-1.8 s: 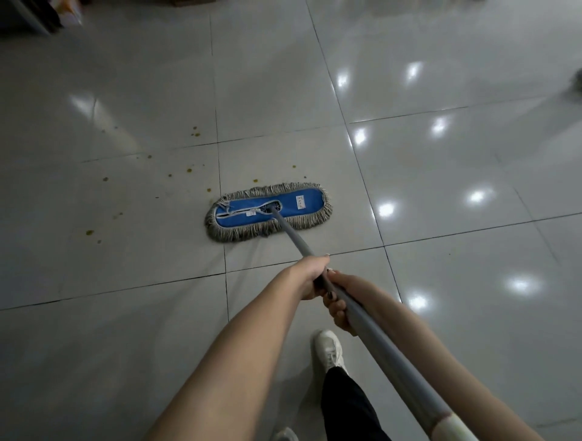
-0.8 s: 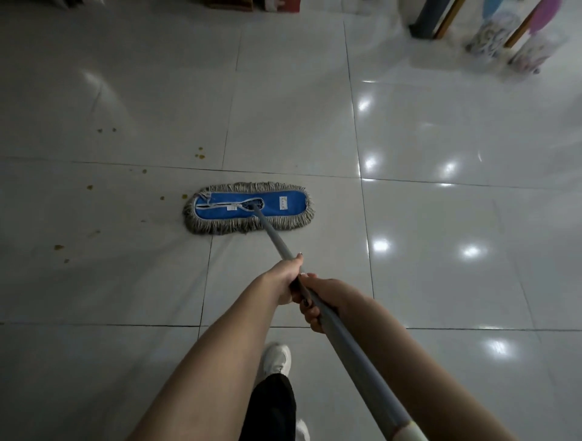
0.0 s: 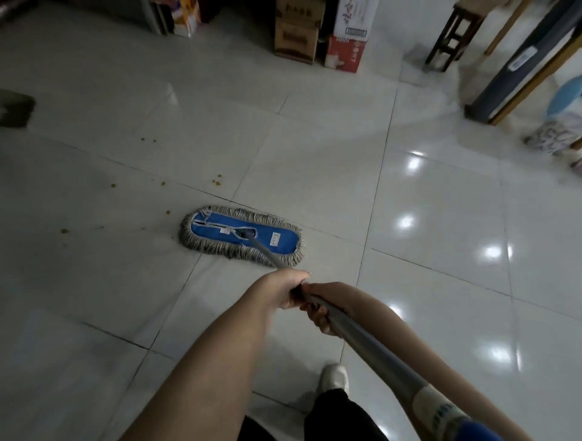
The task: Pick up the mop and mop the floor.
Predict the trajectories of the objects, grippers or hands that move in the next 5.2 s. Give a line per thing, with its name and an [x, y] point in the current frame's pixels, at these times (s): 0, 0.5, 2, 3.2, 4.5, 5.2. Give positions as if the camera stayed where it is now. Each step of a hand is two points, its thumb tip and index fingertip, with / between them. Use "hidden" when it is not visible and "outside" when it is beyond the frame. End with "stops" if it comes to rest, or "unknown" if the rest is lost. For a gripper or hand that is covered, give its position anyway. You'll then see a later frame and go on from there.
blue flat mop with grey handle: [276, 261] [332, 225] [421, 142] [451, 146] [242, 110] [104, 105]
left hand: [310, 276]/[309, 286] [355, 237]/[356, 235] [415, 143]/[419, 145] [440, 151]/[435, 159] [253, 111]/[258, 114] [122, 112]/[130, 113]
right hand: [302, 289]/[308, 306] [368, 239]/[386, 240] [465, 130]/[479, 128] [492, 135]/[515, 140] [264, 103]/[276, 106] [122, 103]/[132, 100]

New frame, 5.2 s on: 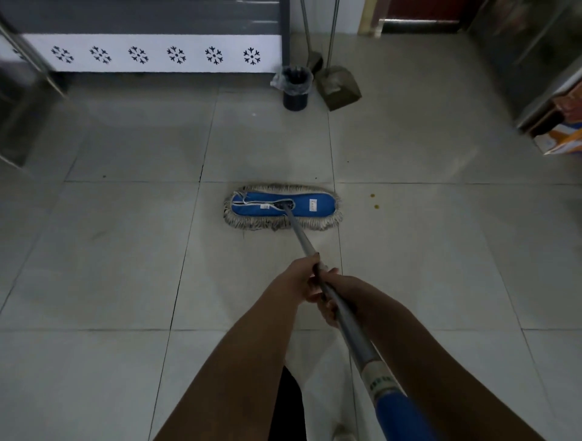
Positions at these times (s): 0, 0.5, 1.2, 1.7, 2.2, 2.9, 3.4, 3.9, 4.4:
blue flat mop with grey handle: [307, 246] [275, 182] [329, 230] [423, 345] outside outside outside outside outside
left hand: [321, 255]/[325, 265] [287, 197]/[290, 206] [343, 245]/[343, 250] [429, 347]/[428, 354] outside outside outside outside outside
right hand: [315, 273]/[318, 293] [274, 200]/[270, 214] [344, 259]/[346, 276] [459, 396]/[472, 424] outside outside outside outside outside

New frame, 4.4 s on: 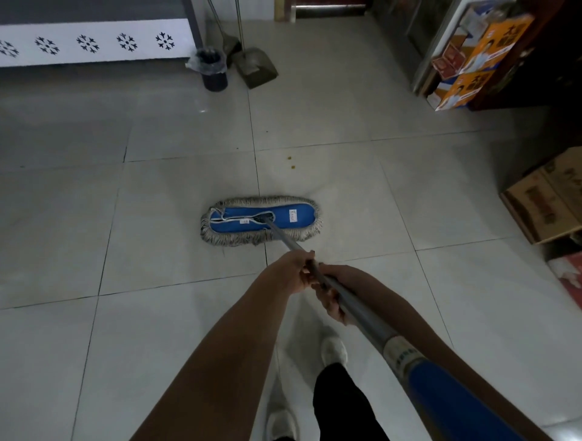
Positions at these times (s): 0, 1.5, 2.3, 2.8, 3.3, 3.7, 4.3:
blue flat mop with grey handle: [294, 246] [265, 64] [252, 51] [292, 67] [324, 65] [298, 48] [230, 33]
left hand: [315, 258]/[314, 262] [281, 80]/[281, 80] [265, 63]/[267, 64] [305, 80]/[308, 83] [338, 79]/[340, 79] [316, 62]/[317, 62] [244, 48]/[246, 47]
right hand: [314, 272]/[316, 285] [281, 67]/[282, 74] [264, 53]/[268, 59] [309, 68]/[313, 77] [345, 63]/[348, 72] [321, 44]/[326, 45] [242, 36]/[244, 40]

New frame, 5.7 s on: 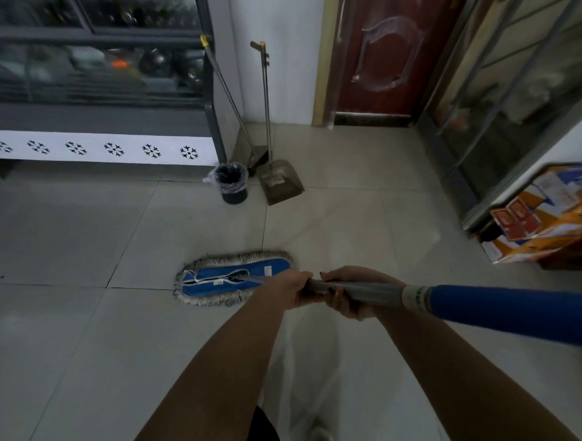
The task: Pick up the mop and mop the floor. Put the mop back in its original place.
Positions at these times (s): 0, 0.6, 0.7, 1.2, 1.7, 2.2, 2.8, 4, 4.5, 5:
blue flat mop with grey handle: [316, 287] [302, 221] [291, 195] [262, 132] [252, 120] [280, 95] [360, 46] outside outside outside
left hand: [313, 279]/[317, 285] [304, 212]/[309, 227] [289, 189]/[297, 206] [269, 148]/[268, 154] [261, 141]/[259, 147] [285, 114]/[284, 118] [365, 33]/[364, 46] outside outside outside
right hand: [315, 281]/[319, 296] [312, 187]/[304, 211] [307, 155]/[292, 181] [263, 105]/[259, 110] [245, 83]/[238, 87] [279, 41]/[275, 53] outside outside outside outside

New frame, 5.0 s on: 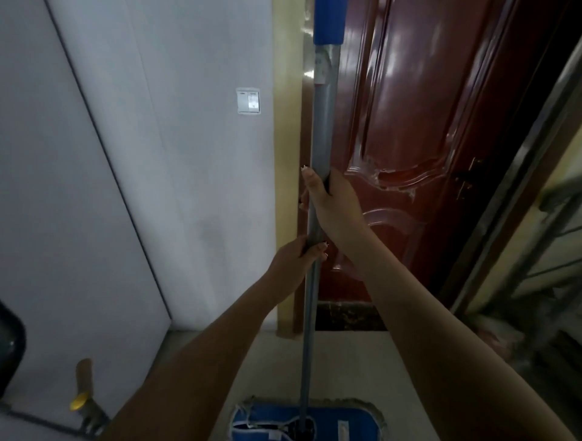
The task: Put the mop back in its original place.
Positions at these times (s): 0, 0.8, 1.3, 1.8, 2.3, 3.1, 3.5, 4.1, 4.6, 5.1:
blue flat mop with grey handle: [313, 273] [259, 218] [215, 210] [199, 214] [211, 201] [238, 201] [236, 206] [241, 213] [245, 211] [258, 211]
left hand: [323, 242]/[325, 250] [260, 187]/[265, 190] [208, 181]/[213, 183] [190, 191]/[195, 195] [204, 186]/[206, 194] [233, 188]/[230, 198] [231, 181]/[229, 184] [225, 187]/[219, 186] [230, 191]/[230, 186] [248, 191]/[250, 188]
right hand: [303, 167]/[305, 183] [244, 133]/[247, 147] [191, 135]/[197, 146] [175, 158]/[182, 166] [191, 160]/[198, 168] [224, 162]/[231, 170] [226, 171]/[229, 171] [227, 177]/[234, 186] [231, 178]/[237, 185] [247, 182]/[252, 187]

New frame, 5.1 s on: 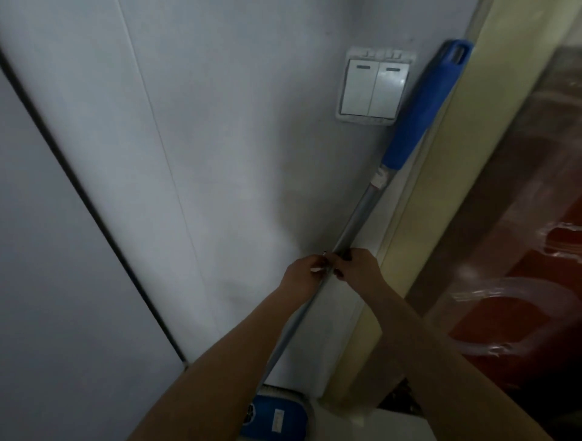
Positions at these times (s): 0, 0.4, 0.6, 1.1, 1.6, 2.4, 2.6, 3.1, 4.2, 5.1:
blue flat mop with grey handle: [326, 273] [323, 277] [321, 278] [316, 284] [291, 311] stops
left hand: [324, 270]/[326, 259] [329, 270]/[326, 263] [330, 270]/[326, 264] [320, 276]/[315, 266] [216, 279]/[212, 270] outside outside unknown
right hand: [324, 251]/[335, 268] [326, 255]/[336, 269] [325, 254]/[334, 269] [324, 265]/[337, 284] [233, 271]/[245, 261] outside/[4, 431] outside outside outside outside

